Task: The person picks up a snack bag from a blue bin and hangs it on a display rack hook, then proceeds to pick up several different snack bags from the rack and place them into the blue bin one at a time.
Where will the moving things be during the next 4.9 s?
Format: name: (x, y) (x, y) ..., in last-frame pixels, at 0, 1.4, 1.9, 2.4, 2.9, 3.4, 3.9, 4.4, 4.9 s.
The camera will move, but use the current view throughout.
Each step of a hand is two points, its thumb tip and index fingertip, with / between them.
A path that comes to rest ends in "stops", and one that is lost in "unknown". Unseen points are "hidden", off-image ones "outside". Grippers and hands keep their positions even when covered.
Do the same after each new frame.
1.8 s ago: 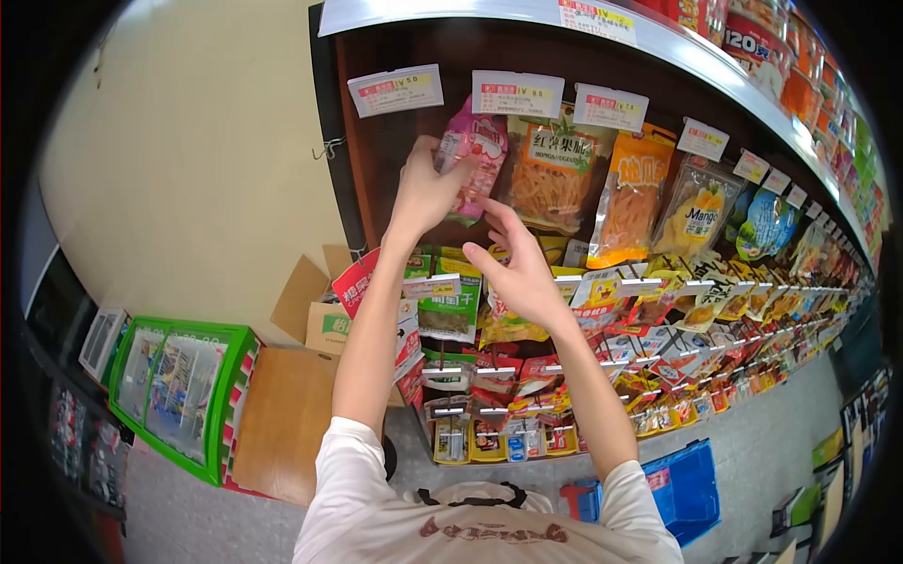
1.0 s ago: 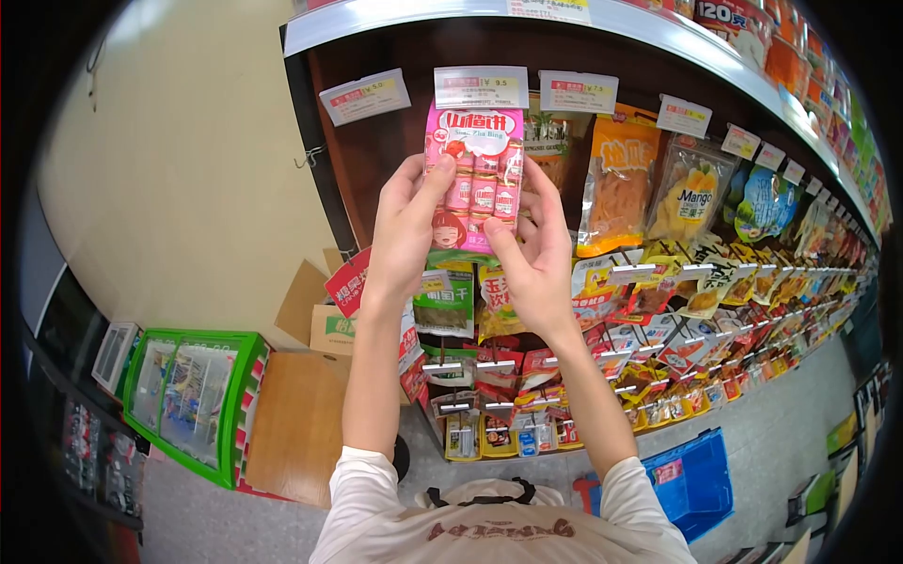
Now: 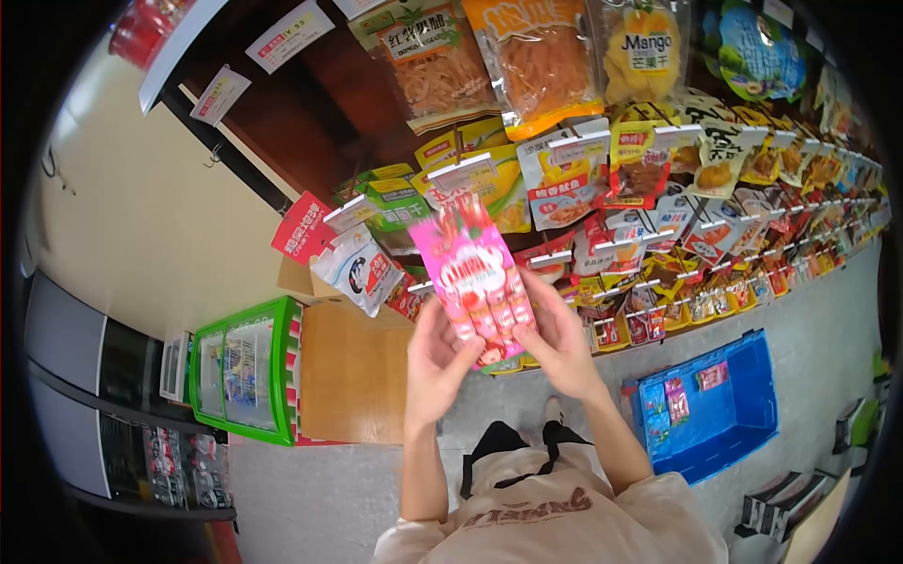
pink hawthorn candy bag: (474, 282) (612, 537) (691, 481) (696, 420) (689, 423) (712, 410) (719, 394) stops
left hand: (484, 339)/(453, 286) outside/(596, 536) (679, 507)/(672, 485) (698, 442)/(689, 430) (689, 436)/(681, 427) (707, 423)/(700, 408) (712, 406)/(711, 390) (710, 412)/(705, 402) (667, 467)/(667, 460)
right hand: (517, 329)/(523, 270) outside/(636, 544) (696, 498)/(702, 481) (699, 433)/(701, 427) (685, 435)/(686, 438) (703, 421)/(699, 423) (715, 404)/(711, 404) (717, 409)/(710, 407) (687, 438)/(683, 433)

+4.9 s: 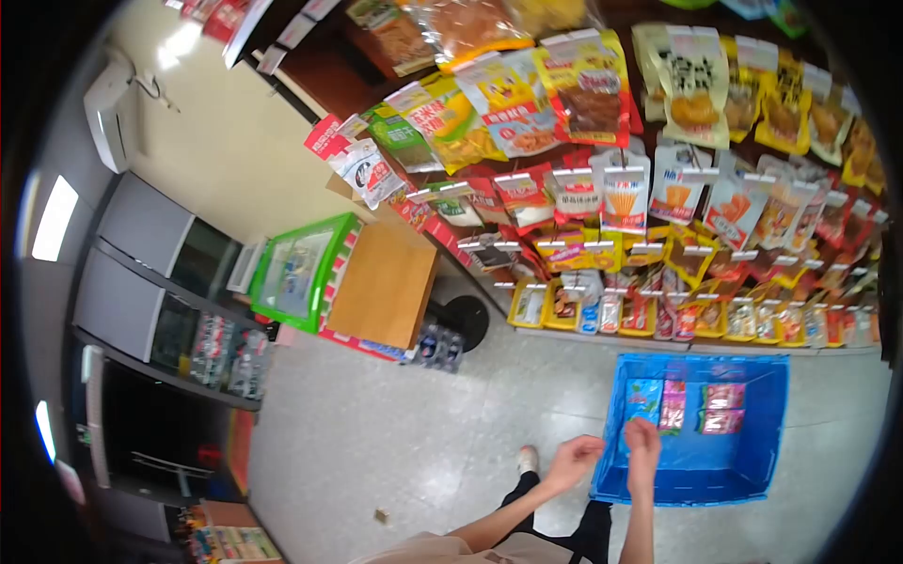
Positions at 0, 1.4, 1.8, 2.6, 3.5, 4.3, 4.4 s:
pale green dried sweet potato bag: (395, 34) (394, 25) (381, 29) (345, 46) (374, 92) (482, 438) (494, 448)
left hand: (599, 452)/(604, 444) (398, 46)/(378, 50) (389, 50)/(386, 50) (337, 64)/(343, 63) (350, 123)/(358, 111) (438, 439)/(450, 435) (448, 444)/(460, 436)
right hand: (634, 428)/(634, 422) (374, 77)/(400, 47) (382, 80)/(404, 50) (370, 69)/(380, 38) (385, 128)/(408, 87) (469, 471)/(482, 462) (474, 482)/(492, 474)

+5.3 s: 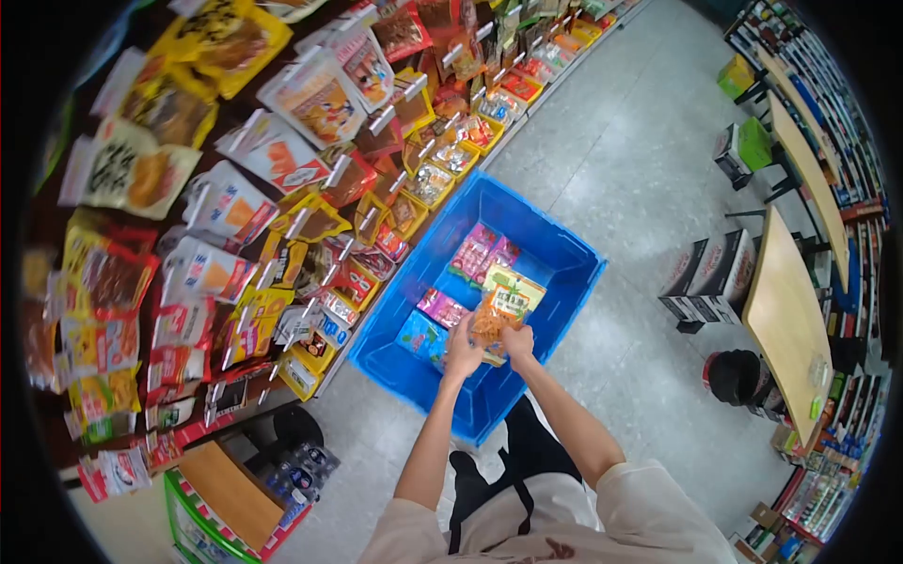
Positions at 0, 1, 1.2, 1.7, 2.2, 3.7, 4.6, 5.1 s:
pale green dried sweet potato bag: (501, 310) (524, 283) stops
left hand: (481, 334)/(472, 308) (489, 321)/(482, 304) (453, 378)/(447, 365) (262, 532)/(255, 526) (178, 559)/(173, 555) unknown
right hand: (502, 324)/(516, 322) (513, 284)/(514, 281) (477, 327)/(474, 328) (258, 529)/(252, 512) (145, 540)/(127, 513) unknown

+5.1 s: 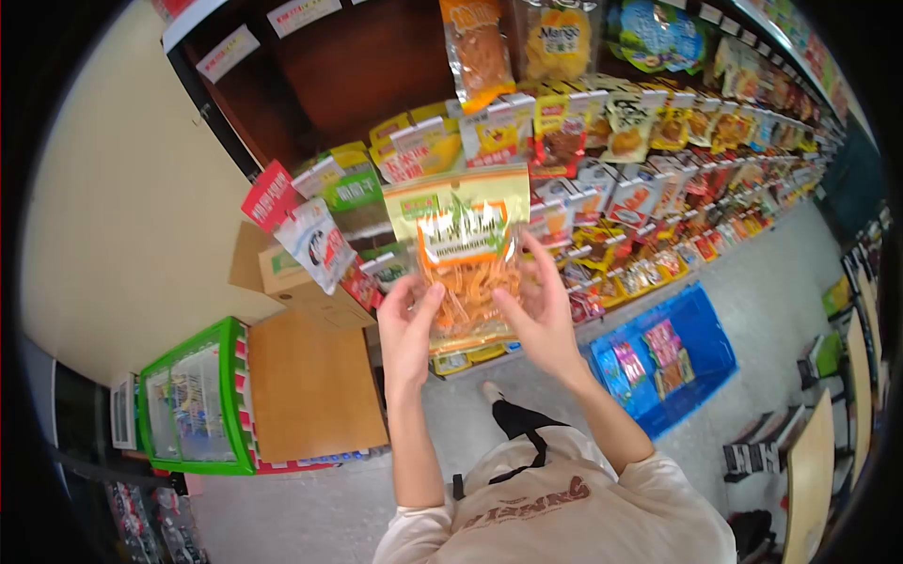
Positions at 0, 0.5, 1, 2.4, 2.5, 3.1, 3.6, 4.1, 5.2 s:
pale green dried sweet potato bag: (464, 258) (545, 425) (634, 433) (669, 339) stops
left hand: (437, 287)/(435, 280) (529, 442)/(516, 428) (617, 446)/(605, 431) (653, 338)/(650, 329) (658, 337)/(654, 327) (658, 385)/(656, 381) (541, 368)/(536, 362) (486, 156)/(461, 142) (473, 59)/(458, 54)
right hand: (499, 294)/(525, 234) (565, 445)/(582, 415) (641, 451)/(650, 431) (672, 349)/(668, 348) (671, 350)/(668, 348) (685, 369)/(680, 367) (595, 376)/(586, 362) (528, 160)/(531, 123) (505, 58)/(509, 46)

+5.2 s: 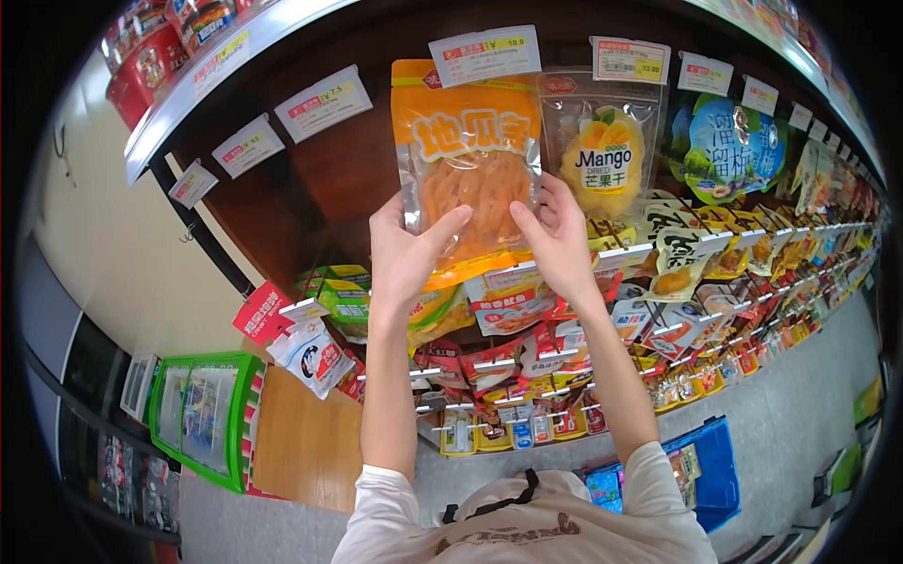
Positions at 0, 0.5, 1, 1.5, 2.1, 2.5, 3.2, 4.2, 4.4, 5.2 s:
orange sweet potato strips bag: (470, 169) (471, 165) (473, 168) (499, 203) (524, 383) (519, 561) outside (613, 498) stops
left hand: (465, 213)/(452, 196) (464, 203)/(451, 181) (464, 213)/(450, 185) (492, 256)/(472, 219) (509, 424)/(501, 391) outside/(502, 556) outside (604, 518)/(591, 515) (609, 517)/(592, 513) (609, 557)/(608, 553)
right hand: (515, 205)/(529, 176) (520, 193)/(538, 161) (527, 205)/(553, 166) (563, 242)/(588, 197) (575, 419)/(597, 382) outside/(565, 562) outside (625, 506)/(629, 498) (622, 508)/(626, 498) (636, 535)/(639, 528)

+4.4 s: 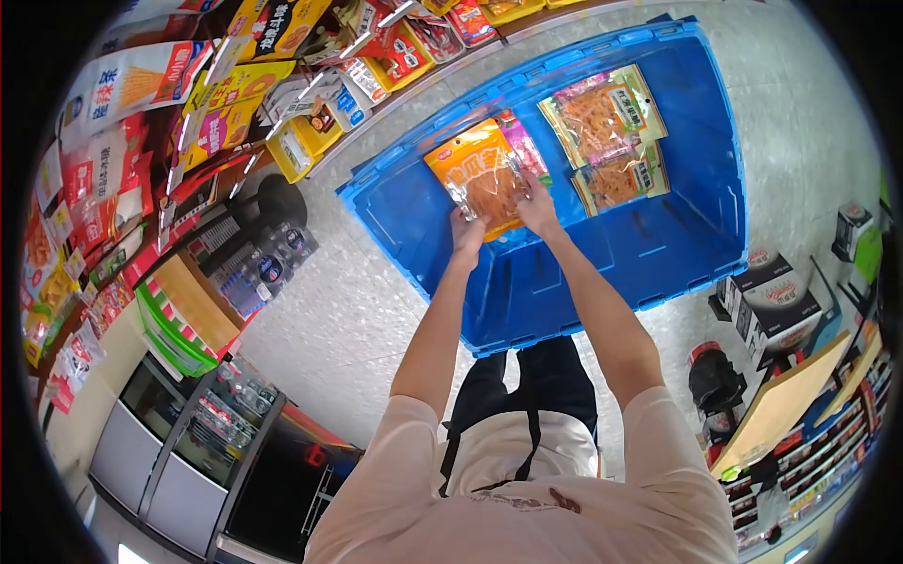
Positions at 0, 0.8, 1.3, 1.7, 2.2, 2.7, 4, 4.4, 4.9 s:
left hand: (489, 214)/(466, 204) (413, 370)/(415, 359) (289, 421)/(286, 413) (247, 432)/(251, 428) (133, 482)/(131, 475) unknown
right hand: (514, 192)/(522, 168) (471, 315)/(482, 295) (366, 397)/(378, 388) (277, 402)/(286, 388) unknown

